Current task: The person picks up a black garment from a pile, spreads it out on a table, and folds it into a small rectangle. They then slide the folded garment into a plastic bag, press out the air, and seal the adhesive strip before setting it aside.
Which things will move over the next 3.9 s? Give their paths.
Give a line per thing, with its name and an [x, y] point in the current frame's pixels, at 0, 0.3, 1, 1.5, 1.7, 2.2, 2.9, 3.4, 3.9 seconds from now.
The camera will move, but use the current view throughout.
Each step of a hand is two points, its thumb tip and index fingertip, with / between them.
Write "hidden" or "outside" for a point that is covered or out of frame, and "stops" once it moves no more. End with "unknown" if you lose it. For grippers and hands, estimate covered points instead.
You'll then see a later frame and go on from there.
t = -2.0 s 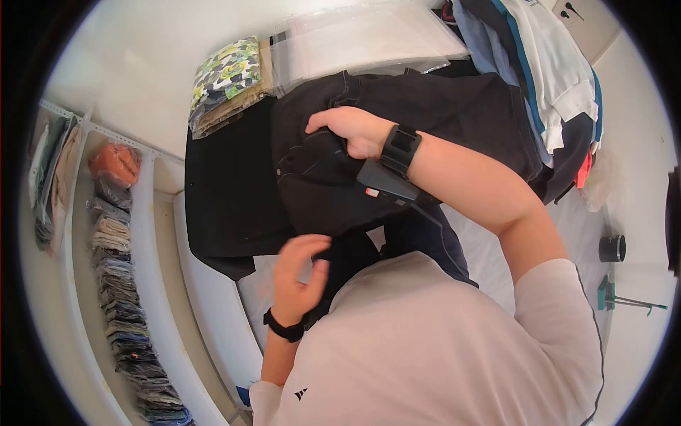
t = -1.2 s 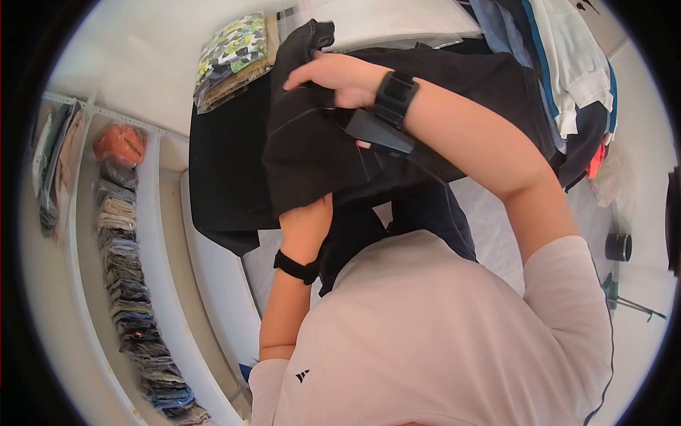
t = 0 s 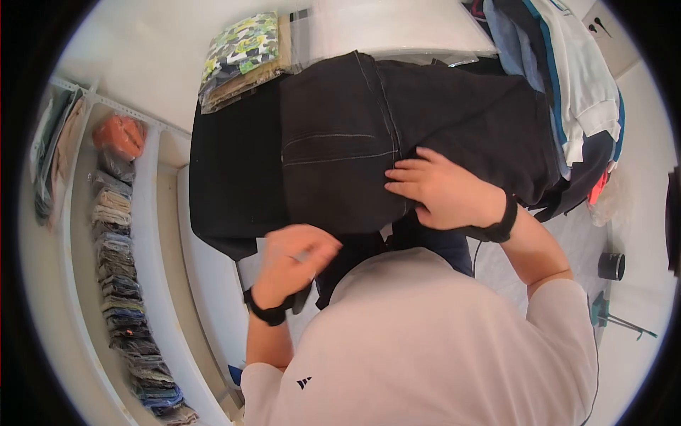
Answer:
black garment with white stitching: [399, 144] [413, 133] [486, 130] [487, 137] [483, 132] [478, 136] [391, 136] [450, 138] [430, 135]
left hand: [328, 254]/[333, 238] [282, 150]/[288, 150] [484, 117]/[467, 96] [460, 217]/[474, 175] [451, 214]/[479, 184] [421, 114]/[402, 111] [334, 102]/[335, 88] [446, 124]/[443, 102] [423, 198]/[440, 165]
right hand: [428, 192]/[394, 187] [370, 188]/[369, 153] [473, 152]/[448, 140] [511, 127]/[484, 117] [502, 138]/[495, 106] [478, 192]/[480, 157] [410, 210]/[404, 158] [407, 213]/[394, 203] [475, 249]/[459, 234]

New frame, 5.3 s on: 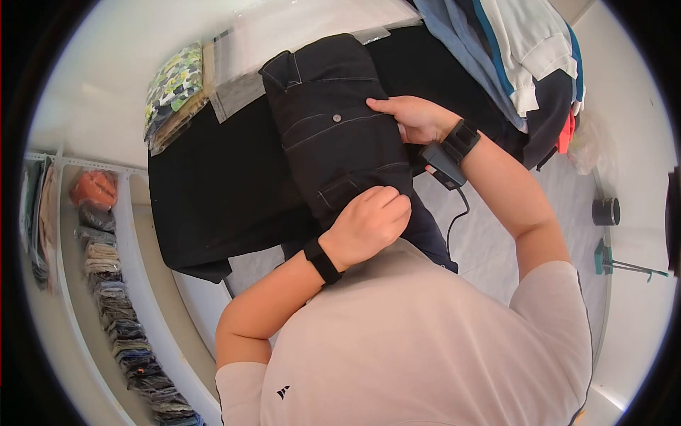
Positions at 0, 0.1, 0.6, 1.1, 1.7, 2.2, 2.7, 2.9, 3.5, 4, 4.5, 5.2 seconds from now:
black garment with white stitching: [338, 130] [338, 129] [336, 126] [310, 123] [290, 146] [298, 148] [313, 135] [305, 140] [300, 129] [283, 91] [296, 146] [290, 150]
left hand: [399, 218]/[406, 207] [397, 232]/[402, 228] [345, 205]/[360, 169] [237, 181]/[247, 148] [302, 213]/[297, 159] [287, 193]/[296, 152] [280, 188]/[294, 150] [279, 190]/[293, 151] [262, 164]/[270, 135] [224, 148]/[232, 130] [274, 196]/[262, 174] [247, 189]/[241, 192]
right hand: [368, 101]/[359, 116] [368, 99]/[359, 115] [367, 99]/[356, 115] [353, 126]/[336, 100] [366, 182]/[330, 146] [369, 173]/[348, 139] [357, 86]/[346, 62] [355, 87]/[330, 80] [415, 114]/[396, 92] [400, 131]/[433, 53] [335, 73]/[318, 51] [283, 68]/[288, 65]

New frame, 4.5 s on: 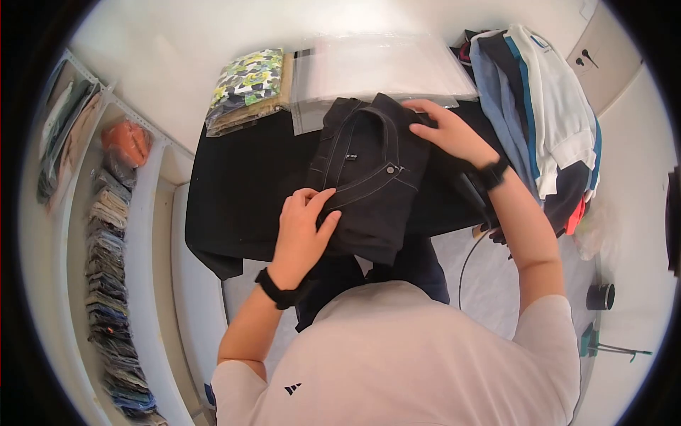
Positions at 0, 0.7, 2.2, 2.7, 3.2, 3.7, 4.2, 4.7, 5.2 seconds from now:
black garment with white stitching: [367, 179] [351, 181] [335, 200] [333, 204] [479, 172] [501, 184] [512, 191] [527, 203] [515, 213]
clear plastic bag: [367, 87] [367, 87] [367, 87] [367, 87] [374, 89] [378, 111] [365, 134] [391, 149] [386, 148]
left hand: [336, 215]/[330, 192] [305, 201]/[298, 202] [356, 255]/[368, 219] [349, 255]/[365, 232] [307, 120]/[307, 106] [399, 179]/[387, 176] [373, 207]/[355, 180] [381, 227]/[390, 197] [378, 222]/[387, 195]
right hand: [414, 130]/[404, 107] [363, 107]/[366, 106] [351, 178]/[356, 164] [357, 197]/[341, 189] [500, 194]/[495, 175] [520, 203]/[519, 185] [526, 213]/[524, 193] [544, 223]/[540, 208] [534, 234]/[532, 212]

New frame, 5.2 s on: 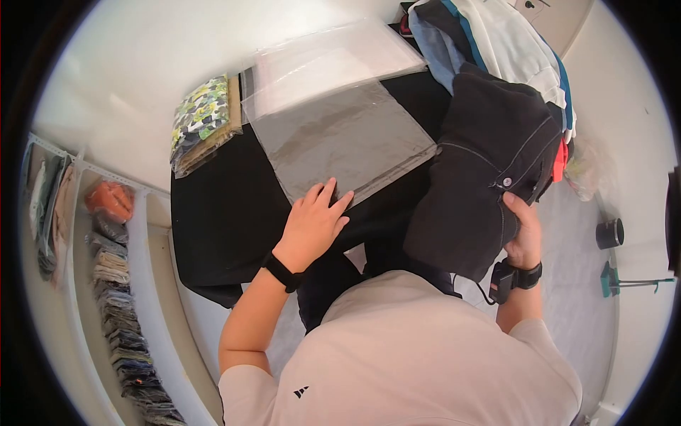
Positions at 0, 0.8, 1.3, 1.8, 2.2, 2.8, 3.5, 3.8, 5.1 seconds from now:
black garment with white stitching: [484, 176] [389, 210] [379, 190] [354, 171] [346, 138] [336, 145] [347, 121] [338, 125] [318, 126]
clear plastic bag: [340, 144] [315, 132] [315, 121] [313, 122] [311, 118] [314, 136] [350, 138] [343, 142] [333, 148]
left hand: [345, 220]/[347, 192] [313, 187]/[332, 144] [312, 189]/[329, 148] [322, 194]/[340, 155] [315, 199]/[336, 166] [308, 211]/[292, 188] [339, 225]/[320, 187] [337, 226]/[321, 186] [343, 250]/[337, 218]
right hand: [510, 194]/[504, 170] [415, 211]/[393, 193] [398, 178]/[382, 184] [371, 166]/[365, 171] [358, 130]/[351, 131] [347, 144]/[340, 147] [332, 112]/[331, 109] [325, 126]/[319, 131] [297, 156]/[294, 148]

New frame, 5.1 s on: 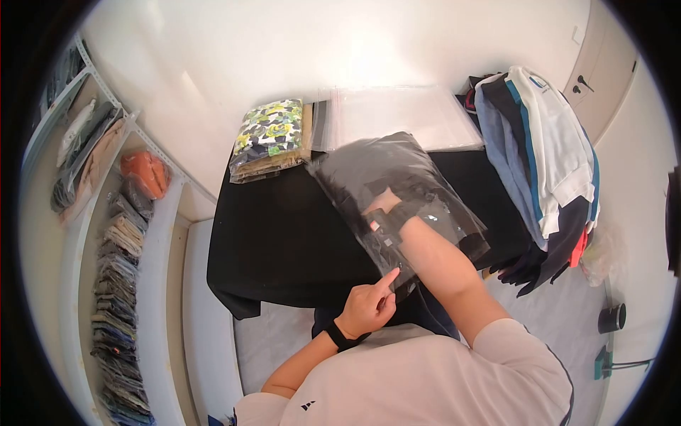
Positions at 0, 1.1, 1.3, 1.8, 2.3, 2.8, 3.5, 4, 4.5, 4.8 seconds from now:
black garment with white stitching: [381, 179] [379, 192] [381, 187] [383, 184] [379, 188] [376, 188] [373, 192] [378, 198] [384, 197] [388, 214]
clear plastic bag: [396, 204] [388, 222] [390, 218] [393, 217] [390, 216] [385, 217] [385, 221] [379, 230] [387, 231] [391, 246]
left hand: [390, 297]/[395, 269] [365, 311]/[376, 287] [368, 311]/[380, 289] [372, 309]/[385, 286] [368, 300]/[378, 284] [362, 304]/[374, 289] [356, 306]/[367, 292] [310, 301]/[298, 271] [334, 263]/[345, 244] [328, 282]/[335, 273]
right hand: [356, 201]/[353, 193] [402, 189]/[394, 188] [415, 178]/[413, 177] [415, 182]/[415, 174] [382, 190]/[378, 169] [368, 217]/[369, 178] [344, 236]/[333, 208] [459, 259]/[448, 254] [448, 238]/[436, 224] [456, 255]/[449, 253]

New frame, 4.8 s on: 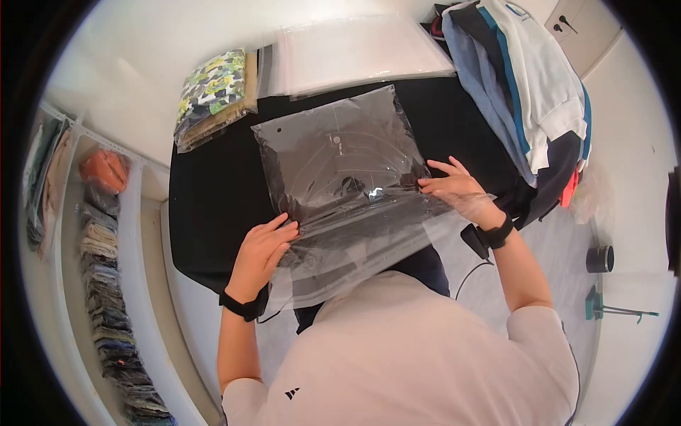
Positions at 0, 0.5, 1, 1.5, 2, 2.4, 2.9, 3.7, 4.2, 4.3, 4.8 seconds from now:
black garment with white stitching: [343, 154] [341, 167] [342, 167] [329, 167] [324, 157] [326, 156] [326, 160] [326, 151] stops
clear plastic bag: [353, 192] [341, 167] [342, 167] [330, 165] [326, 156] [326, 154] [327, 157] [327, 150] stops
left hand: [288, 244]/[294, 232] [264, 205]/[276, 221] [267, 197]/[274, 214] [288, 186]/[282, 160] [322, 192]/[323, 153] [323, 190]/[324, 156] [320, 189]/[324, 156] [332, 177]/[330, 136] [333, 176]/[330, 137] [331, 173]/[330, 135] [296, 210]/[289, 171]
right hand: [434, 194]/[426, 192] [432, 175]/[428, 194] [353, 193]/[347, 162] [353, 182]/[344, 153] [356, 179]/[342, 151] [356, 176]/[343, 151] [355, 177]/[344, 151] [359, 172]/[341, 143] [357, 171]/[341, 143] [359, 172]/[340, 143] [378, 158]/[352, 115]

